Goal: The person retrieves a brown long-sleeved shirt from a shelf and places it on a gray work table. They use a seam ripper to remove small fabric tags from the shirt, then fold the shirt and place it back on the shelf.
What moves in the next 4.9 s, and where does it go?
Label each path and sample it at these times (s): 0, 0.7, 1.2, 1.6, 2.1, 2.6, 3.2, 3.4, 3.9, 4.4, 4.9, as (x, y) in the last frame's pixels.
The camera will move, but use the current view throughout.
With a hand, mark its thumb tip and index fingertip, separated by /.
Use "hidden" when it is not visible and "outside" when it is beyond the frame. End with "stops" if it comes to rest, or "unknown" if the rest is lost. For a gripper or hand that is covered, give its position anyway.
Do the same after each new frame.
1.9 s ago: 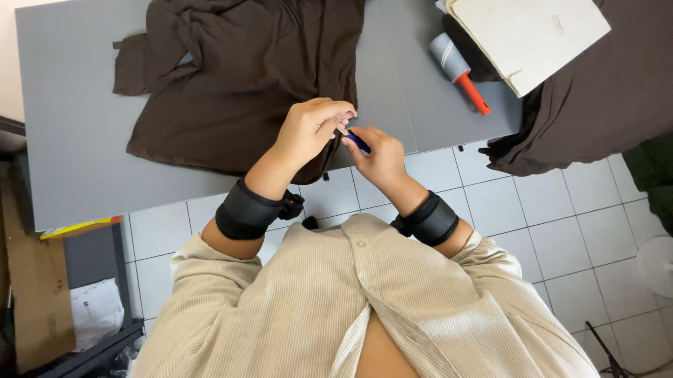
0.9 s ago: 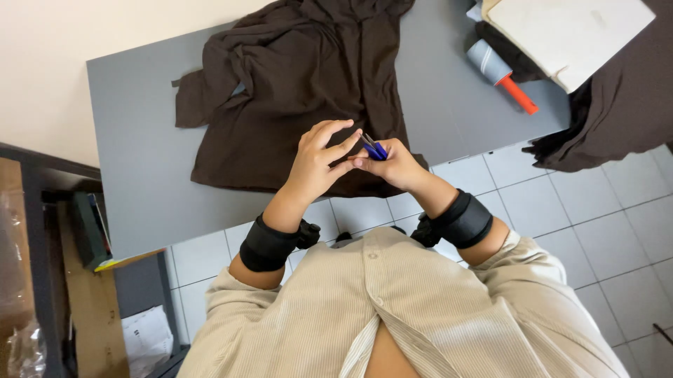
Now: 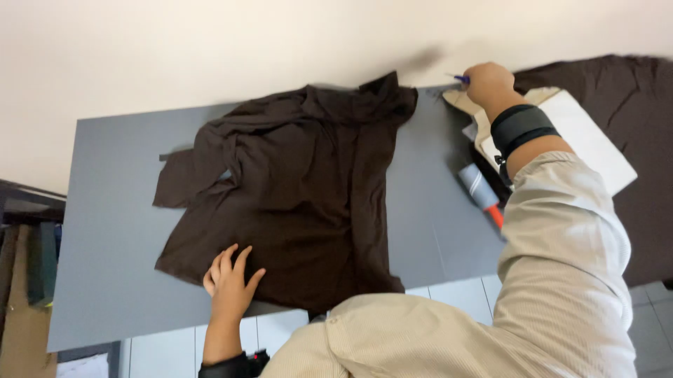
brown shirt: (294, 194) (294, 194) (294, 194) (294, 194) (301, 206) (308, 201) (289, 213) (287, 220) (283, 230) (279, 232) (287, 239)
blue thread snips: (462, 79) (466, 78) (383, 209) (383, 250) (452, 264) (400, 242) (432, 253) (446, 246) (438, 228) (414, 235) (414, 235)
left hand: (264, 272)/(250, 248) (249, 272)/(235, 257) (196, 256)/(192, 235) (189, 249)/(187, 231) (198, 320)/(197, 318) (205, 277)/(201, 273) (194, 278)/(182, 270) (187, 274)/(180, 271) (175, 293)/(171, 297) (184, 277)/(183, 276) (187, 278)/(187, 277)
right hand: (465, 87)/(465, 82) (474, 84)/(475, 78) (388, 207)/(401, 203) (385, 245)/(401, 240) (449, 260)/(460, 262) (398, 243)/(413, 237) (429, 247)/(446, 247) (444, 250)/(461, 243) (435, 238)/(454, 220) (379, 246)/(382, 240) (396, 240)/(402, 235)

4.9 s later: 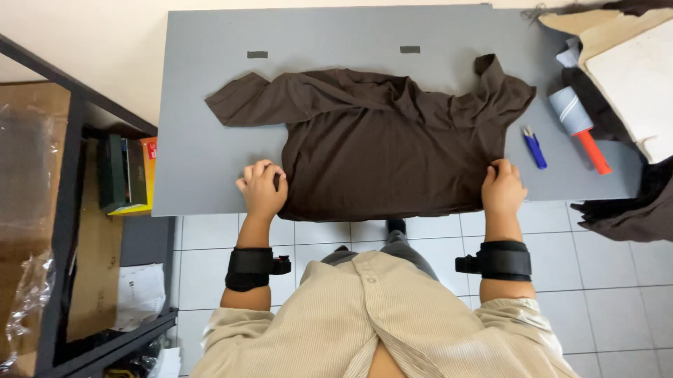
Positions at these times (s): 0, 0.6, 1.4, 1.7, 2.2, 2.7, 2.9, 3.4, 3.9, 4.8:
brown shirt: (387, 149) (380, 150) (384, 162) (387, 162) (381, 168) (381, 157) (383, 135) (369, 98) (363, 103) (352, 127)
left hand: (282, 178)/(282, 177) (280, 185)/(280, 185) (284, 175)/(272, 158) (305, 150)/(306, 127) (306, 136)/(309, 121) (264, 102)/(259, 90) (275, 75)/(275, 76) (288, 48)/outside (306, 162)/(309, 135) (304, 188)/(303, 187)
right hand: (489, 168)/(496, 163) (445, 123)/(453, 92) (461, 198)/(455, 193) (457, 201)/(450, 198) (444, 204)/(452, 189) (490, 176)/(489, 167) (523, 104)/(516, 79) (450, 29)/outside (419, 140)/(407, 115) (450, 210)/(445, 213)

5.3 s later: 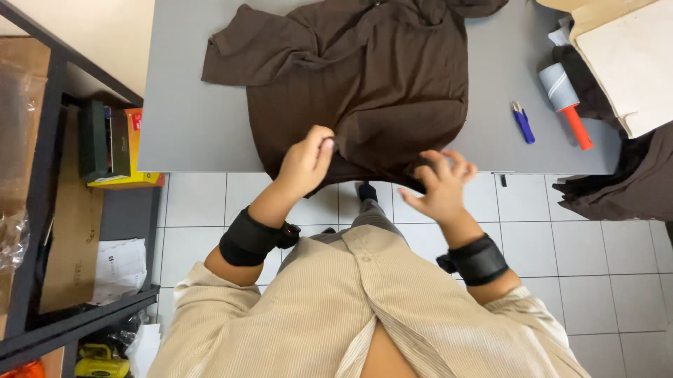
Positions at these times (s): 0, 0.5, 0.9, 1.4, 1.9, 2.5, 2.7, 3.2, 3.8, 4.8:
brown shirt: (357, 84) (367, 90) (351, 93) (349, 68) (350, 80) (358, 117) (360, 132) (352, 141) (385, 127) (347, 131)
left hand: (330, 141)/(329, 137) (315, 130)/(308, 115) (227, 34)/(230, 32) (371, 174)/(371, 140) (347, 180)/(342, 148) (341, 174)/(351, 158) (355, 182)/(361, 150) (344, 95)/(361, 80) (273, 118)/(278, 114) (193, 85)/(203, 83)
right hand: (399, 189)/(419, 177) (403, 152)/(395, 140) (378, 173)/(385, 159) (383, 146)/(386, 143) (387, 156)/(383, 142) (372, 186)/(380, 161) (386, 177)/(379, 162) (361, 185)/(354, 150) (451, 117)/(441, 89) (435, 192)/(434, 175)

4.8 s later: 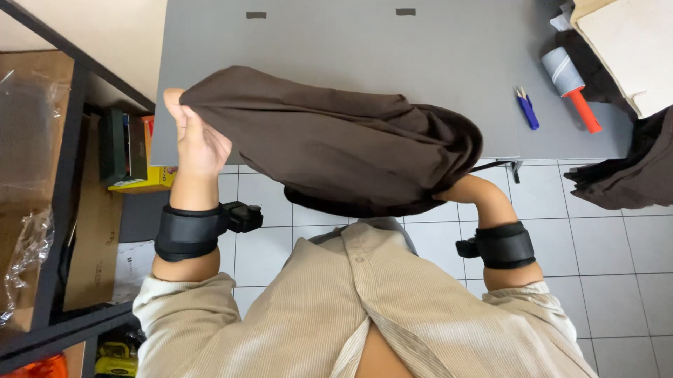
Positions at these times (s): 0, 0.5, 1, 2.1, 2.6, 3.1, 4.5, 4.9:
brown shirt: (342, 142) (367, 140) (359, 165) (318, 173) (324, 198) (344, 176) outside (292, 41)
left hand: (185, 107)/(196, 103) (370, 199)/(369, 185) (316, 179)/(321, 166) (268, 159)/(266, 147) (354, 151)/(347, 146) (326, 197)/(322, 153) outside (233, 97)/(221, 96)
right hand: (433, 198)/(432, 180) (370, 164)/(362, 153) (361, 173)/(346, 145) (393, 175)/(375, 174) (334, 185)/(331, 167) (349, 162)/(345, 165) outside (447, 56)/(456, 41)

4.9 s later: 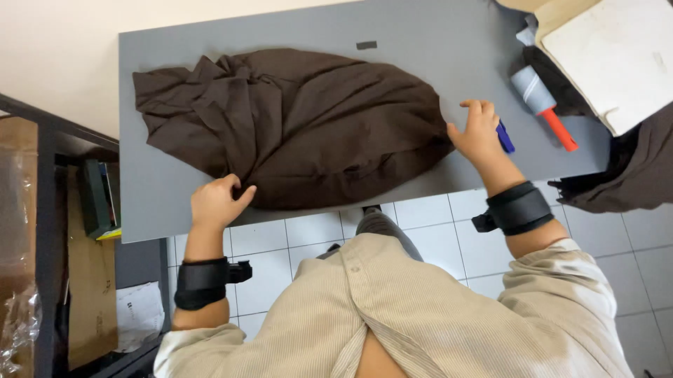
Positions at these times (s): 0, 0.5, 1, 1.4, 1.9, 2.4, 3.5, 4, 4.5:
brown shirt: (300, 128) (305, 127) (316, 116) (314, 109) (315, 113) (303, 107) (312, 119) (298, 143) (291, 130)
left hand: (246, 186)/(234, 187) (239, 165)/(231, 155) (236, 163)/(231, 159) (227, 157)/(225, 159) (226, 156)/(222, 161) (206, 129)/(204, 130) (384, 159)/(391, 151) (348, 143)/(350, 140) (381, 165)/(376, 163)
right hand: (451, 124)/(459, 110) (380, 175)/(377, 169) (383, 144)/(387, 136) (405, 122)/(406, 122) (438, 138)/(440, 138) (415, 136)/(426, 126) (419, 148)/(425, 140) (444, 170)/(442, 164) (404, 158)/(397, 153)

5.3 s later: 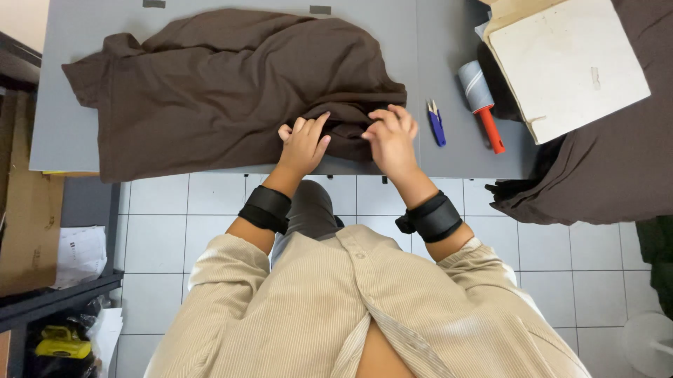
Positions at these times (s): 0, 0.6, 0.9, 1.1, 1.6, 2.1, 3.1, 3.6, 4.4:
brown shirt: (242, 92) (244, 89) (244, 95) (241, 98) (244, 97) (274, 96) (349, 117) (344, 209) (314, 91)
left hand: (330, 138)/(326, 116) (332, 149)/(341, 146) (336, 155)/(335, 142) (340, 148)/(340, 140) (358, 152)/(358, 149) (332, 179)/(334, 181) (168, 172)/(165, 173) (52, 161)/(55, 137) outside
right hand: (369, 136)/(374, 136) (366, 150)/(371, 143) (422, 144)/(419, 147) (381, 171)/(381, 162) (376, 163)/(380, 154) (494, 190)/(494, 186) (548, 180)/(537, 173) (656, 207)/(646, 171) outside

